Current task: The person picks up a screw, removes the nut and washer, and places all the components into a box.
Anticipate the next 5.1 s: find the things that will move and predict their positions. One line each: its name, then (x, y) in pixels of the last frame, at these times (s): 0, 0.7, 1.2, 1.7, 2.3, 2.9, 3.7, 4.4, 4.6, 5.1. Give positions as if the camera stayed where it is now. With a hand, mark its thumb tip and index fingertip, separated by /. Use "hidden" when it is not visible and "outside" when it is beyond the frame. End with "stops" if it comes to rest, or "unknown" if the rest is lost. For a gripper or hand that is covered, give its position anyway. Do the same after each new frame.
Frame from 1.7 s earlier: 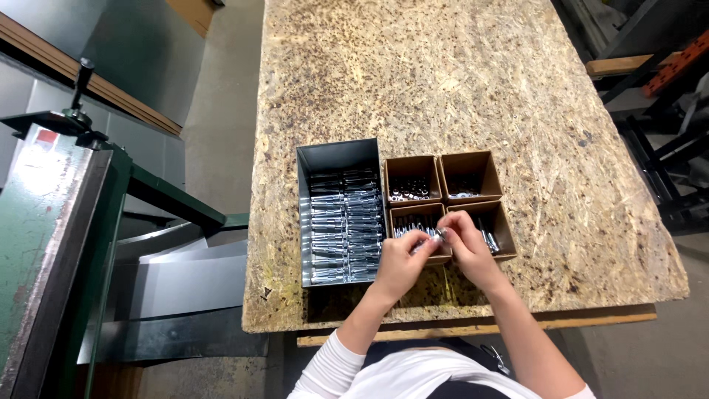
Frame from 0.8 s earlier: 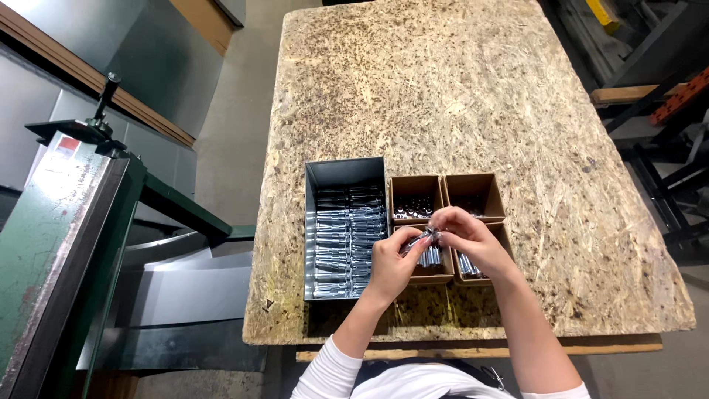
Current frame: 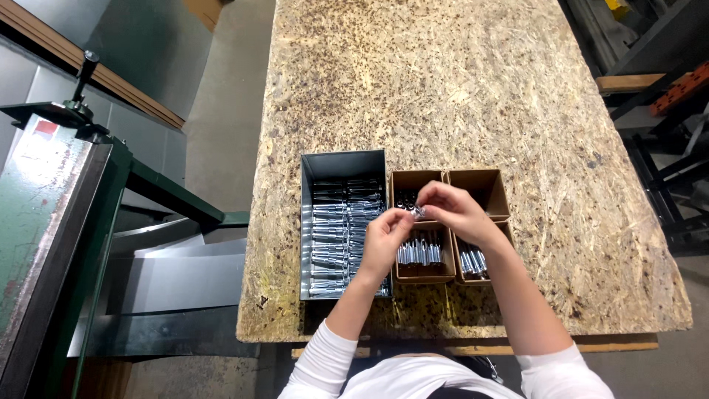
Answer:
silver screw: (410, 216) (377, 204) (414, 207) (410, 203) (410, 200) (391, 218) (394, 227) (494, 221) (497, 228) hidden
left hand: (413, 215)/(417, 219) (377, 202)/(387, 208) (423, 207)/(417, 208) (419, 203)/(412, 205) (407, 202)/(414, 196) (394, 219)/(395, 219) (393, 229)/(394, 229) (475, 247)/(487, 229) (458, 243)/(467, 235) (350, 237)/(361, 232)
right hand: (421, 209)/(417, 204) (415, 209)/(414, 210) (422, 198)/(416, 198) (472, 210)/(474, 205) (412, 205)/(409, 205) (429, 237)/(435, 235) (424, 265)/(423, 239) (493, 215)/(488, 212) (485, 244)/(497, 246) (485, 241)/(485, 242)

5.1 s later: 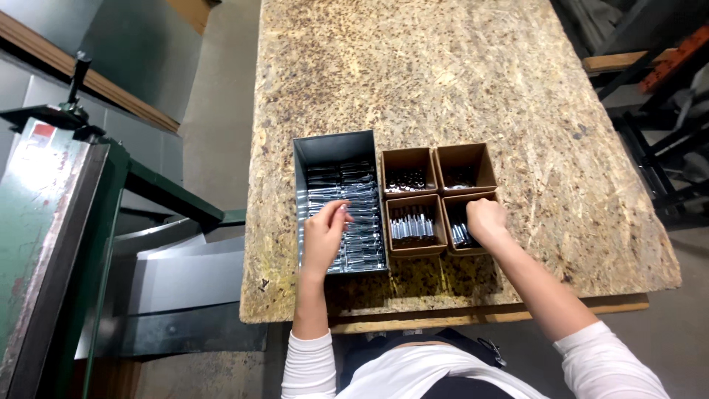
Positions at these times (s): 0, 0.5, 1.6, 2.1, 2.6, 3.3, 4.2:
silver screw: hidden hidden (355, 164) (410, 208) (415, 211) (409, 192) (388, 172)
left hand: (342, 210)/(352, 205) (350, 204)/(354, 197) (358, 170)/(355, 167) (413, 210)/(413, 200) (421, 211)/(421, 209) (412, 196)/(415, 195) (386, 173)/(391, 175)
right hand: (476, 215)/(476, 217) (427, 215)/(423, 211) (445, 189)/(440, 186) (425, 199)/(423, 233) (432, 208)/(424, 194) (426, 180)/(421, 170) (406, 171)/(400, 166)

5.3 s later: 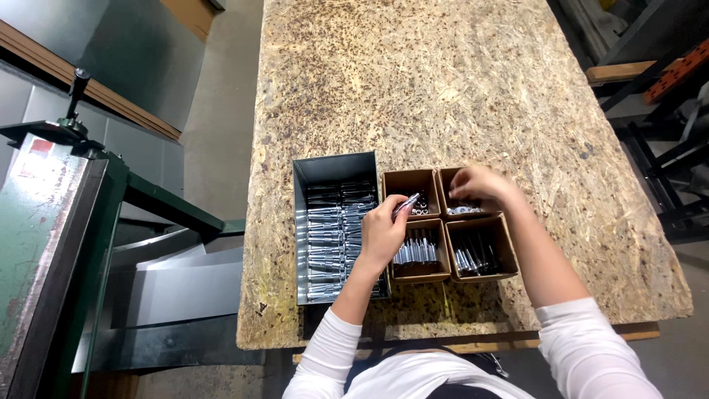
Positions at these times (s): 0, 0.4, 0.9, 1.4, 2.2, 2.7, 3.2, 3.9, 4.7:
silver screw: (407, 204) (403, 208) (416, 209) (386, 223) (395, 225) (491, 221) hidden hidden hidden
left hand: (409, 208)/(408, 203) (404, 214)/(405, 208) (416, 220)/(420, 200) (388, 228)/(387, 217) (396, 240)/(398, 223) (427, 245)/(437, 233) (378, 244)/(389, 241) (361, 236)/(367, 227) (344, 215)/(344, 211)
right hand: (451, 202)/(450, 191) (454, 194)/(462, 185) (418, 207)/(412, 208) (427, 237)/(443, 243) (419, 250)/(419, 235) (481, 235)/(490, 241) (482, 240)/(485, 240) (445, 260)/(438, 251) (409, 240)/(405, 232)

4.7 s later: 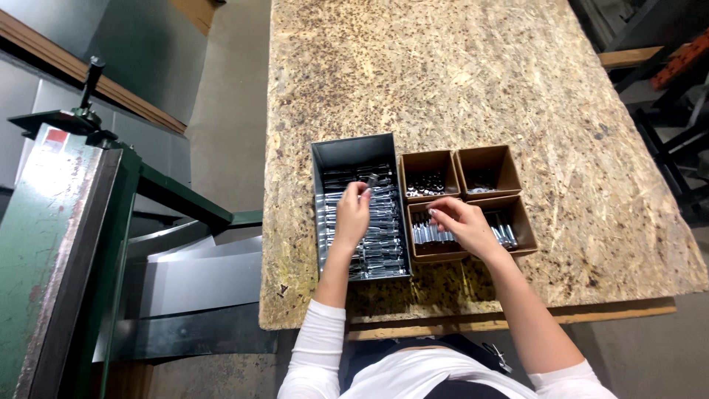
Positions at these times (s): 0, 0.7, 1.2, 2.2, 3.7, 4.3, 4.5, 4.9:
silver screw: (369, 184) (403, 219) (426, 202) (462, 202) (416, 189) (449, 184) (446, 184) (439, 183)
left hand: (367, 192)/(367, 188) (411, 221)/(403, 221) (434, 203)/(430, 206) (471, 200)/(467, 205) (415, 186)/(417, 194) (450, 187)/(452, 183) (444, 187)/(447, 183) (437, 188)/(442, 184)
right hand: (434, 213)/(429, 207) (416, 201)/(414, 214) (442, 188)/(436, 187) (475, 190)/(469, 186) (440, 170)/(423, 164) (459, 179)/(451, 174) (476, 165)/(470, 155) (463, 189)/(471, 185)

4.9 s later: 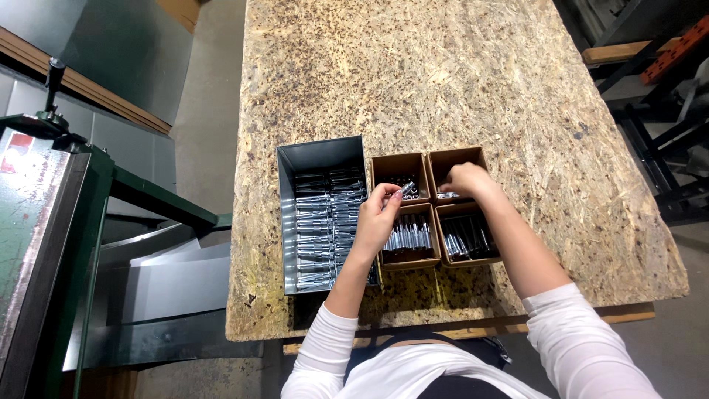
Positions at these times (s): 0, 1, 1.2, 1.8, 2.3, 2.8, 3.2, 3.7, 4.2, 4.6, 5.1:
silver screw: (401, 191) (384, 207) (382, 208) (424, 208) (485, 198) hidden hidden hidden hidden hidden hidden
left hand: (399, 196)/(404, 192) (383, 213)/(387, 203) (380, 215)/(384, 205) (421, 228)/(431, 201) (404, 225)/(415, 215) (367, 230)/(377, 226) (364, 230)/(374, 226) (366, 229)/(376, 225) (368, 228)/(379, 224) (366, 229)/(376, 225) (312, 208)/(315, 200)
right hand: (437, 193)/(446, 188) (420, 224)/(433, 232) (418, 225)/(435, 233) (427, 208)/(421, 204) (481, 206)/(480, 206) (474, 228)/(475, 230) (453, 223)/(446, 222) (461, 231)/(460, 220) (474, 232)/(474, 224) (480, 237)/(472, 232) (447, 208)/(438, 197)

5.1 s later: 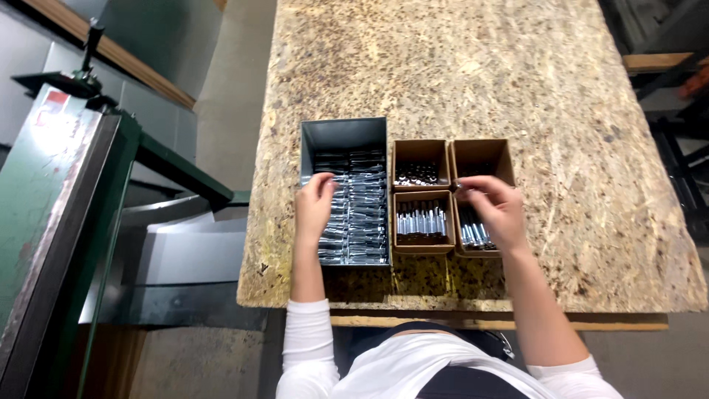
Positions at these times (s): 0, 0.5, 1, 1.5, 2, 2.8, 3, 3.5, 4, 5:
silver screw: hidden hidden (367, 195) (401, 208) (435, 214) (434, 214) (434, 213) (431, 211) (415, 188) (424, 184)
left hand: (331, 183)/(335, 175) (374, 211)/(378, 203) (366, 201)/(372, 190) (403, 215)/(404, 206) (444, 217)/(443, 216) (440, 212)/(441, 213) (440, 211)/(441, 211) (436, 208)/(438, 209) (412, 185)/(418, 190) (429, 183)/(429, 181)
right hand: (467, 193)/(459, 180) (427, 204)/(420, 195) (404, 205)/(397, 198) (407, 198)/(408, 212) (457, 201)/(452, 214) (456, 209)/(452, 204) (456, 201)/(451, 198) (449, 199)/(448, 195) (435, 178)/(430, 173) (434, 179)/(426, 173)

